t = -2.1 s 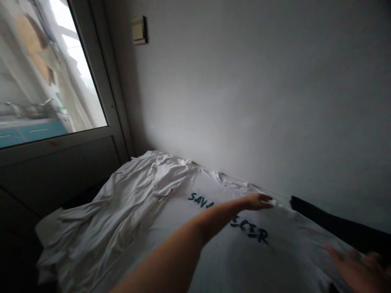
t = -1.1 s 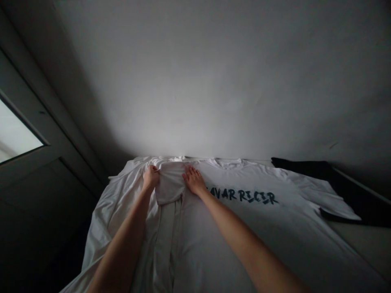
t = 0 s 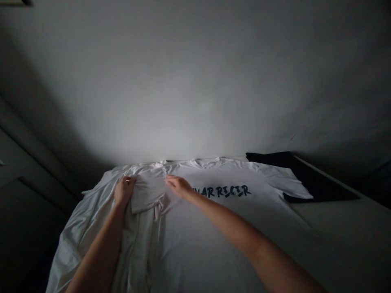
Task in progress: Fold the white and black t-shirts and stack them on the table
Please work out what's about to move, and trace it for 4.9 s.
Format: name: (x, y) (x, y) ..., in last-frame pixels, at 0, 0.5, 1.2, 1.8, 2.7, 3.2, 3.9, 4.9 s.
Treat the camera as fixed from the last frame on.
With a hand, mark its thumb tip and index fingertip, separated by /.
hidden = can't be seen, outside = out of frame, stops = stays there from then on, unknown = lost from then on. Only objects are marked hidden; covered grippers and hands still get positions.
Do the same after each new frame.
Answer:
white t-shirt with dark lettering: (217, 224) (216, 218) (217, 217) (217, 219) (225, 230) (229, 235) (238, 245) (225, 230)
left hand: (134, 179)/(131, 180) (196, 171)/(192, 165) (197, 168)/(193, 160) (199, 170)/(195, 164) (186, 213)/(181, 199) (225, 232)/(216, 213) (247, 292)/(239, 255) (191, 217)/(179, 203)
right hand: (166, 184)/(162, 182) (209, 173)/(212, 165) (219, 165)/(220, 158) (223, 168)/(224, 162) (260, 203)/(260, 192) (241, 225)/(236, 209) (258, 292)/(245, 256) (284, 221)/(279, 205)

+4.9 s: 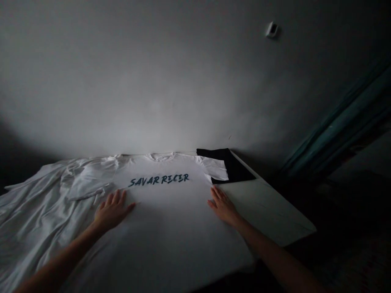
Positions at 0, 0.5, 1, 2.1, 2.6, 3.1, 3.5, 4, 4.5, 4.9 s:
white t-shirt with dark lettering: (162, 210) (160, 200) (164, 207) (161, 210) (157, 214) (156, 209) (157, 212) (159, 216) (173, 214) (174, 213)
left hand: (133, 202)/(126, 192) (153, 174)/(153, 167) (156, 175)/(154, 167) (100, 184)/(101, 175) (80, 186)/(70, 185) (81, 184)/(71, 181) (95, 184)/(88, 184) (109, 212)/(111, 205) (141, 210)/(145, 200) (150, 206)/(150, 200)
right hand: (207, 199)/(208, 188) (196, 166)/(194, 161) (207, 162)/(211, 158) (142, 169)/(141, 165) unknown

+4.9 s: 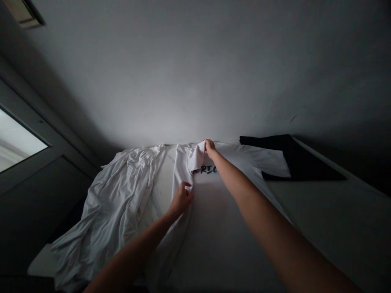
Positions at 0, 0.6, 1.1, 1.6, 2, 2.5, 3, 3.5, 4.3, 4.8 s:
white t-shirt with dark lettering: (215, 203) (212, 198) (214, 195) (215, 196) (214, 195) (215, 196) (214, 196) (214, 195) (217, 200) (217, 199)
left hand: (191, 193)/(191, 187) (181, 151)/(183, 149) (182, 145)/(181, 145) (182, 147)/(182, 145) (186, 152)/(185, 149) (188, 153)/(186, 147) (190, 153)/(188, 146) (189, 153)/(188, 146) (198, 176)/(196, 165) (196, 171)/(201, 164)

